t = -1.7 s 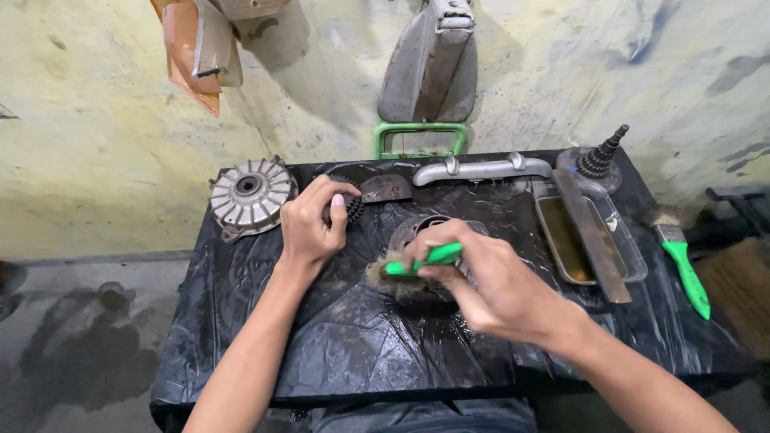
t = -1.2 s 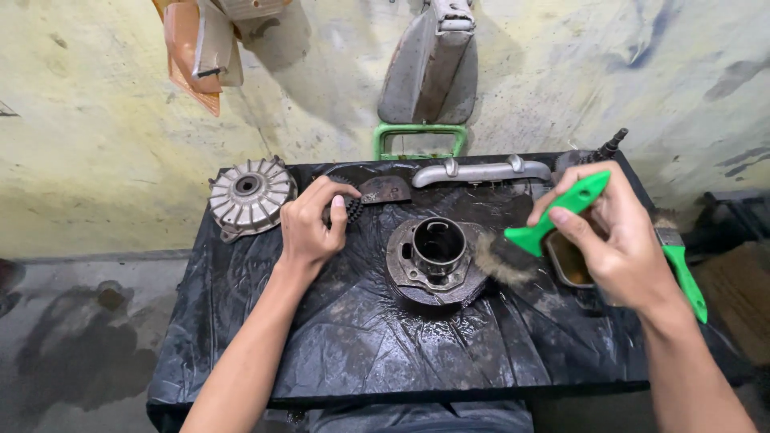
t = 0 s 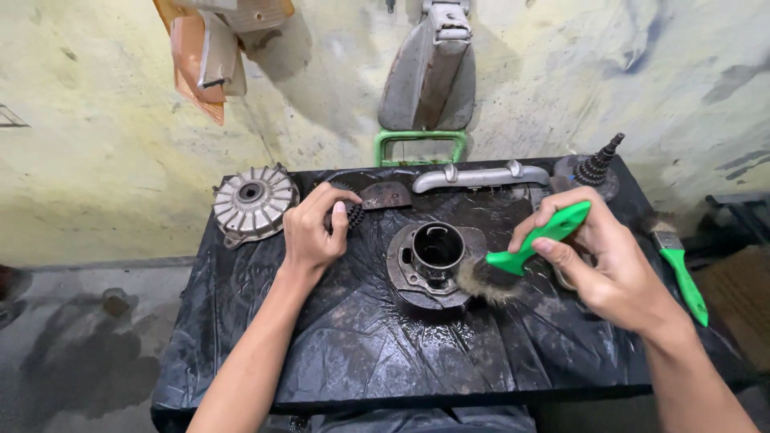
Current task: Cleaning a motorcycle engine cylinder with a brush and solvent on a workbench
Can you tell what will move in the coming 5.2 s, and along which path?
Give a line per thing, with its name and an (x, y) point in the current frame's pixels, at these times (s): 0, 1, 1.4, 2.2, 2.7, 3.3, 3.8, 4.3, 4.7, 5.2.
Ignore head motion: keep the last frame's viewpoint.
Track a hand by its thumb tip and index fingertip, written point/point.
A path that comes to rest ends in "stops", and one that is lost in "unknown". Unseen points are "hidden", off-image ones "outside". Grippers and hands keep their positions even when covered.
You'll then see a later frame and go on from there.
green-handled paintbrush with splayed bristles: (520, 255) (444, 272) (500, 194) (481, 288) (505, 293) (535, 270) (545, 239) (538, 254) (518, 268) (519, 236)
right hand: (540, 243)/(542, 224) (450, 258)/(446, 242) (497, 175)/(498, 166) (500, 279)/(500, 259) (534, 278)/(550, 262) (563, 243)/(580, 233) (571, 211)/(586, 201) (561, 222)/(576, 212) (538, 235)/(553, 225) (532, 199)/(532, 172)

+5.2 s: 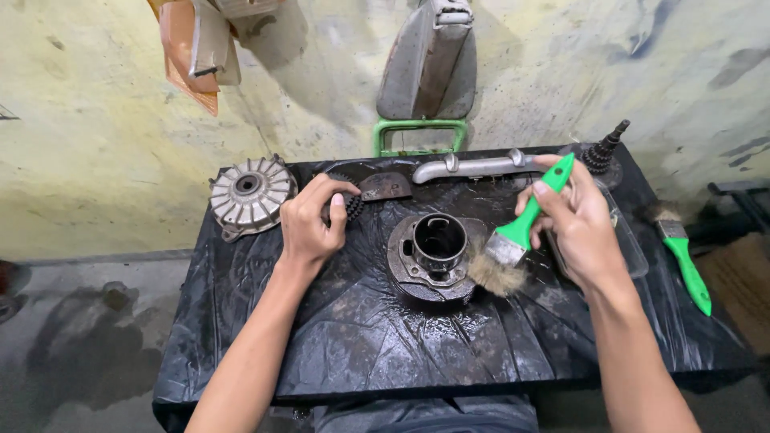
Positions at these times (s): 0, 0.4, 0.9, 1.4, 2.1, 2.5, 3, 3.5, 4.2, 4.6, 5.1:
green-handled paintbrush with splayed bristles: (523, 224) (505, 233) (521, 242) (517, 264) (560, 211) (521, 169) (522, 285) (530, 212) (523, 272) (537, 242) (529, 238)
right hand: (536, 185)/(536, 157) (511, 190)/(514, 168) (533, 201)/(548, 175) (532, 228)/(555, 216) (576, 176)/(597, 157) (526, 137)/(536, 129) (538, 299)/(541, 292) (542, 191)/(548, 180) (542, 285)/(541, 267) (552, 234)/(561, 213) (545, 211)/(554, 200)

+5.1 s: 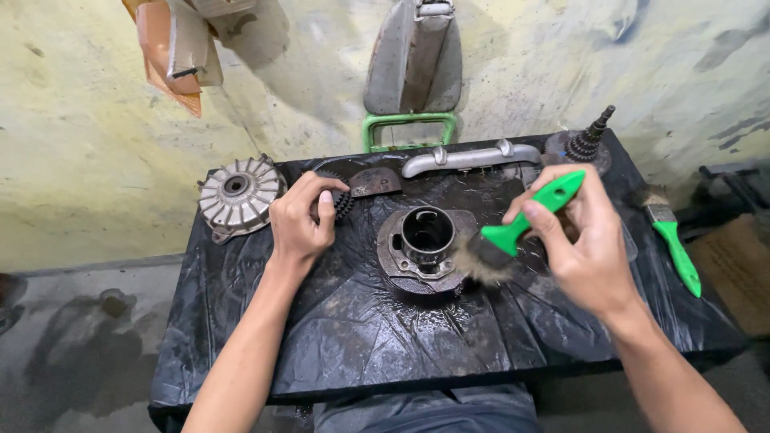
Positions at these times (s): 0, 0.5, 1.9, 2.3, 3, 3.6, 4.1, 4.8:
green-handled paintbrush with splayed bristles: (514, 230) (507, 241) (441, 169) (380, 251) (419, 264) (419, 250) (408, 246) (452, 267)
right hand: (527, 202)/(537, 191) (517, 208)/(529, 197) (428, 157)/(433, 150) (384, 260)/(384, 240) (422, 267)/(417, 253) (412, 240)/(414, 218) (396, 240)/(398, 218) (444, 257)/(446, 241)

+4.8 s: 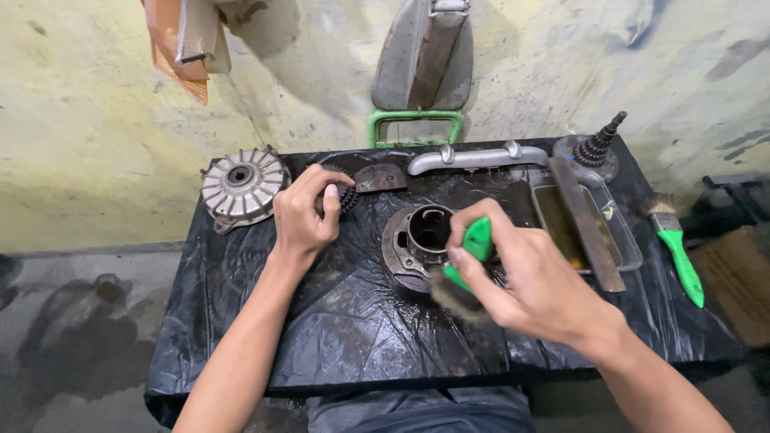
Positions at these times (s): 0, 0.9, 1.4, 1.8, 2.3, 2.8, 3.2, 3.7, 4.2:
green-handled paintbrush with splayed bristles: (462, 268) (461, 298) (479, 340) (507, 331) (518, 310) (508, 288) (507, 311) (487, 218) (529, 287)
right hand: (454, 258)/(456, 241) (466, 309)/(480, 290) (486, 387)/(488, 379) (512, 382)/(513, 369) (535, 346)/(532, 342) (529, 319)/(514, 321) (534, 353)/(525, 363) (494, 231)/(506, 235) (530, 315)/(550, 337)

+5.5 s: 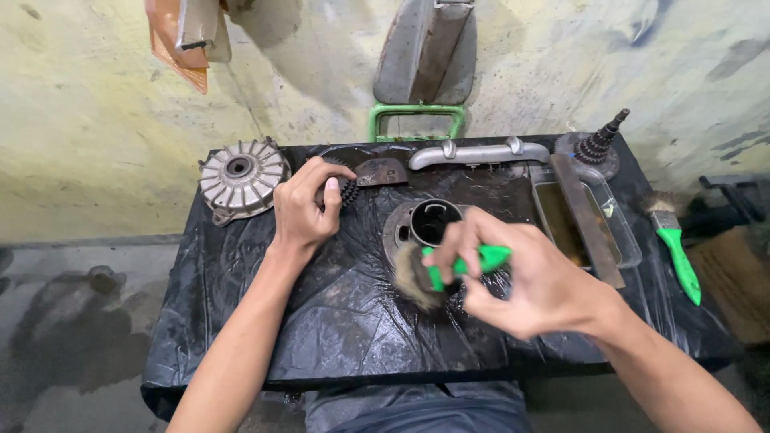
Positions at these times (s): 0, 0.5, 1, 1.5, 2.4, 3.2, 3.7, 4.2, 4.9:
green-handled paintbrush with splayed bristles: (446, 265) (553, 241) (540, 260) (493, 318) (424, 307) (447, 281) (525, 269) (502, 268) (527, 264)
right hand: (468, 282)/(479, 275) (583, 248)/(614, 243) (562, 272)/(595, 271) (517, 347)/(552, 352) (436, 332)/(459, 331) (470, 309)/(481, 306) (552, 290)/(574, 286) (533, 278)/(556, 276) (557, 277)/(577, 269)

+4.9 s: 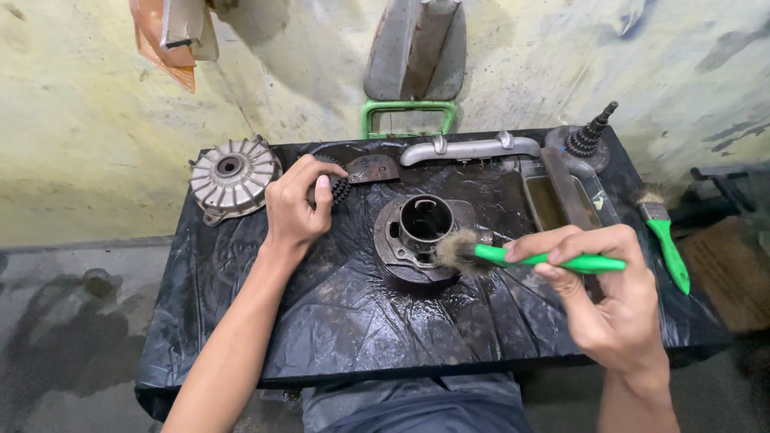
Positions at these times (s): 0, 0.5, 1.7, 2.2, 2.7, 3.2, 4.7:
green-handled paintbrush with splayed bristles: (515, 256) (489, 268) (503, 265) (479, 287) (477, 287) (448, 268) (505, 244)
right hand: (544, 268)/(563, 260) (516, 278)/(535, 271) (529, 273)/(547, 266) (509, 298)/(521, 291) (506, 299)/(521, 290) (478, 271)/(491, 267) (525, 260)/(525, 256)

